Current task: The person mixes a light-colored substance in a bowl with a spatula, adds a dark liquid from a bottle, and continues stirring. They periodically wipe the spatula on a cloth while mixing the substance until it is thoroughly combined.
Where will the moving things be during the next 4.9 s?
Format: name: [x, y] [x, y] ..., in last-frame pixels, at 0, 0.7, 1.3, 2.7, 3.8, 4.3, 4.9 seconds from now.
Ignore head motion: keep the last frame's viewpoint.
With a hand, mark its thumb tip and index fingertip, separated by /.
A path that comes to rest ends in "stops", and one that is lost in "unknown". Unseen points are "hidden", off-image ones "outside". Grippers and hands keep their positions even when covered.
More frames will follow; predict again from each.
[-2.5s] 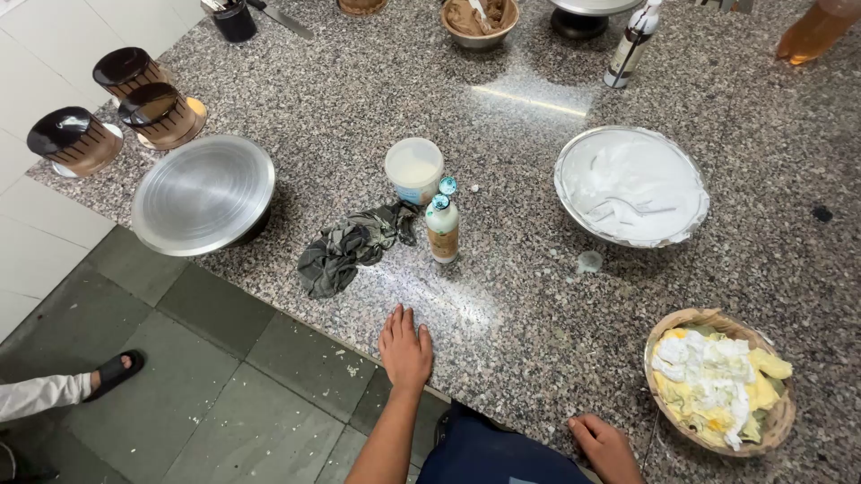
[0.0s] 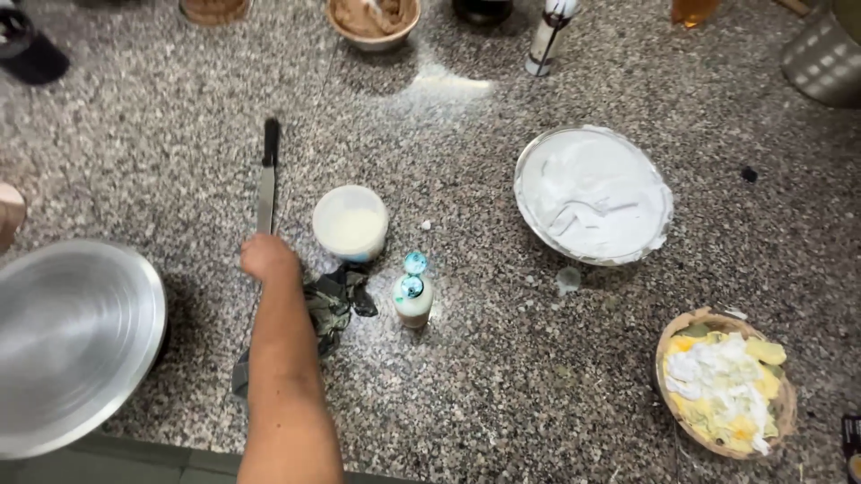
long metal spatula with black handle: [268, 186] [260, 274] outside outside outside outside outside
tan bowl of yellow-green cream: [724, 383] [724, 383] [724, 383] [671, 411] [665, 403] stops
left hand: [274, 241]/[257, 247] [278, 395]/[282, 390] [596, 462]/[589, 441] [658, 482]/[616, 407] [642, 476]/[625, 421] [630, 468]/[616, 416] [636, 480]/[621, 423]

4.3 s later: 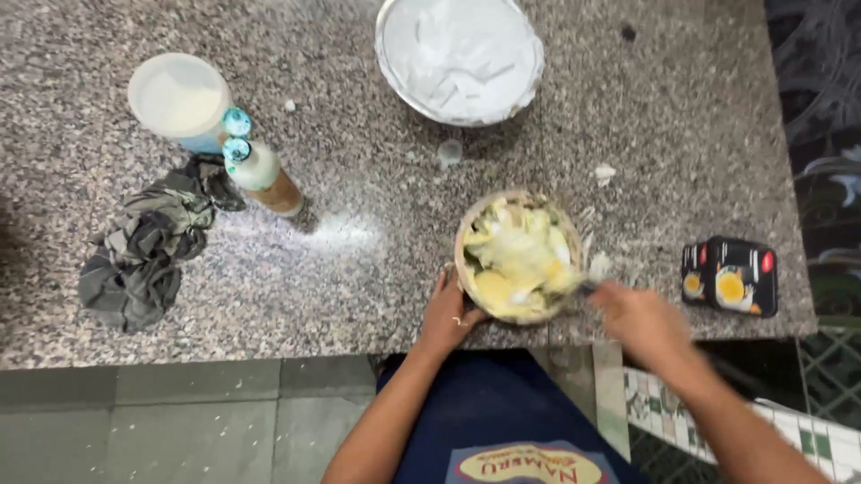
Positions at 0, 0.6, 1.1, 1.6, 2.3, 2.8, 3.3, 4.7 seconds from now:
long metal spatula with black handle: [608, 296] [615, 300] [600, 301] [566, 329] [602, 312] [559, 335] hidden [609, 399]
tan bowl of yellow-green cream: [518, 257] [519, 253] [521, 263] [529, 278] [531, 280] [585, 284] [577, 256] [599, 224]
left hand: [492, 312]/[481, 271] [494, 319]/[481, 274] [491, 322]/[479, 272] [496, 318]/[487, 276] [494, 326]/[480, 279] [550, 322]/[530, 268] [529, 295]/[514, 244] [556, 274]/[548, 238]
right hand: [588, 324]/[581, 311] [587, 307]/[593, 304] [586, 340]/[575, 321] [559, 338]/[565, 332] [580, 323]/[582, 314] [539, 314]/[544, 306] unknown

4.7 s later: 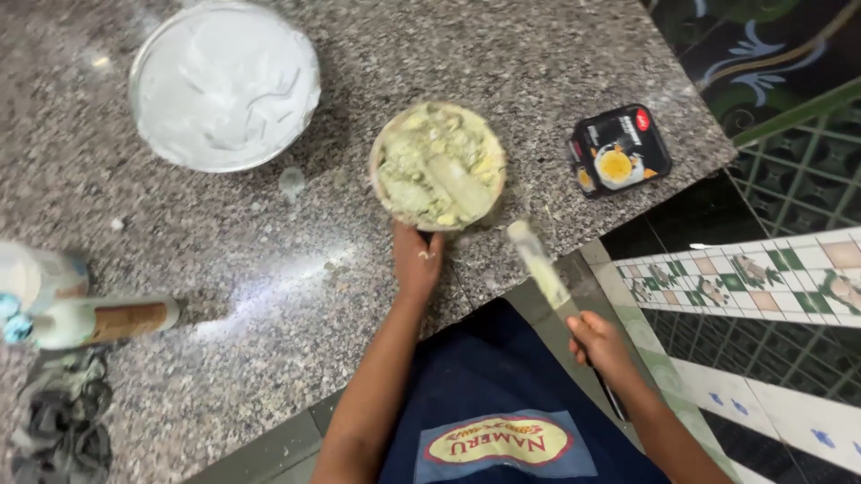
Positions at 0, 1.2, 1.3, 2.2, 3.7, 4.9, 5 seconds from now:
long metal spatula with black handle: [568, 312] [375, 317] [384, 311] [381, 336] [339, 252] [345, 262] [324, 283]
tan bowl of yellow-green cream: [437, 167] [458, 156] stops
dark grey crumpled cloth: [65, 441] [65, 441] [65, 441] [65, 441] [292, 370] [328, 343] [324, 353]
left hand: [443, 229]/[415, 201] [384, 371]/[340, 287] [389, 376]/[351, 287] [388, 399]/[356, 315] [314, 361]/[308, 332] [369, 377]/[289, 343] [361, 368]/[284, 331]
right hand: [572, 320]/[571, 334] [398, 326]/[399, 324] [402, 319]/[403, 323] [401, 336]/[411, 346] [339, 289]/[341, 286] [338, 307]/[340, 297] [328, 325]/[328, 314]

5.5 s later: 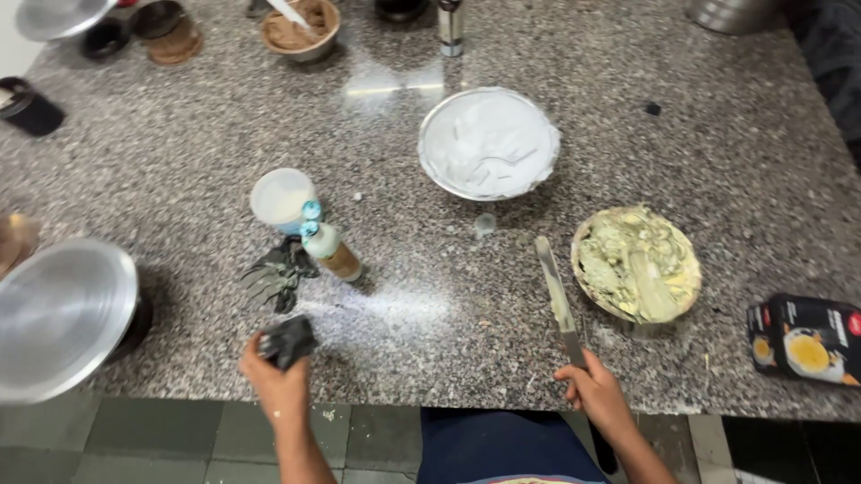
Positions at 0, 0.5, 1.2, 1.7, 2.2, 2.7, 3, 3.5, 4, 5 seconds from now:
long metal spatula with black handle: [572, 343] [692, 368] [644, 346] [652, 418] [590, 444] [546, 421] [650, 462] [676, 427] outside [696, 425]
dark grey crumpled cloth: [287, 342] [363, 316] [377, 315] [376, 316] [380, 308] [400, 306] [496, 318] [537, 309] [537, 308] [484, 291]
left hand: [312, 354]/[271, 332] [398, 336]/[380, 317] [406, 333]/[389, 314] [406, 330]/[389, 309] [406, 329]/[391, 303] [421, 331]/[404, 306] [494, 357]/[490, 328] [528, 345]/[527, 317] [528, 345]/[528, 318] [513, 311]/[505, 289]
right hand: [569, 370]/[562, 361] [684, 391]/[694, 370] [631, 377]/[649, 350] [659, 451]/[655, 432] [601, 457]/[602, 464] [556, 428]/[566, 448] [658, 474]/outside [674, 437]/[680, 448] outside [700, 448]/[685, 451]

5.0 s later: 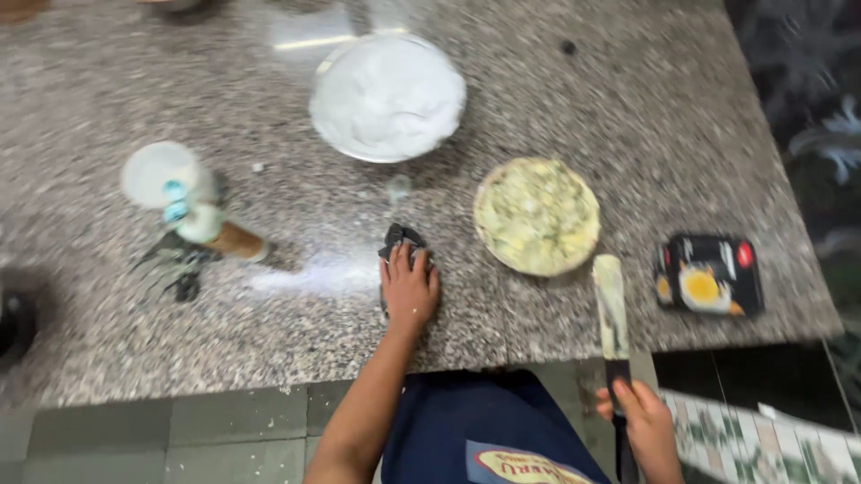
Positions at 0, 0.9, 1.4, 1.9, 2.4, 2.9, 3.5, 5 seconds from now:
long metal spatula with black handle: [616, 363] [624, 291] [596, 318] [576, 336] [538, 352] [583, 332] [584, 329] [537, 344]
tan bowl of yellow-green cream: [537, 216] [486, 265] [481, 262] [507, 279] [508, 286] [513, 281] [504, 286] [511, 299]
left hand: [442, 274]/[432, 253] [443, 310]/[438, 278] [485, 336]/[451, 274] [493, 332]/[468, 275] [495, 353]/[461, 286] [486, 352]/[464, 293] [479, 354]/[456, 294] [488, 355]/[466, 292]
right hand: [618, 383]/[606, 387] [637, 319]/[637, 293] [579, 333]/[560, 310] [571, 352]/[568, 336] [561, 382]/[554, 349] [582, 350]/[577, 323] [582, 341]/[581, 324] [551, 362]/[540, 343]

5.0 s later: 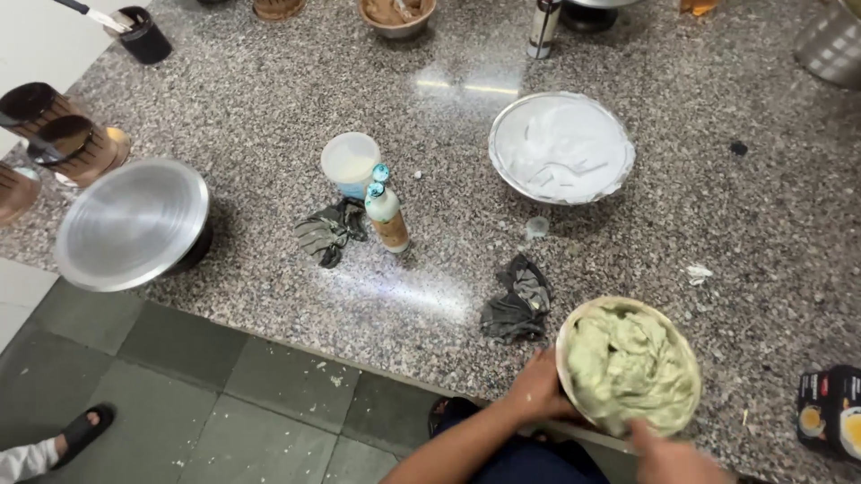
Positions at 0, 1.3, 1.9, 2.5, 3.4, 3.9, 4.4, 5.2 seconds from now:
long metal spatula with black handle: [638, 428] [675, 421] [702, 412] [675, 418] [635, 445] [730, 450] [675, 457] [713, 431]
tan bowl of yellow-green cream: [628, 367] [625, 361] [616, 353] [621, 363] [638, 376] [612, 353] [617, 366] [624, 332]
left hand: [585, 417]/[575, 345] [580, 419]/[571, 346] [571, 415]/[558, 337] [578, 399]/[567, 333] [595, 423]/[584, 348] [582, 401]/[569, 333] [583, 408]/[583, 347] [580, 403]/[569, 329]
right hand: [651, 452]/[640, 428] [653, 443]/[645, 415] [700, 462]/[685, 432] [702, 443]/[689, 417] [662, 473]/[655, 444] [691, 469]/[682, 442] [653, 447]/[653, 441] [695, 449]/[692, 420]

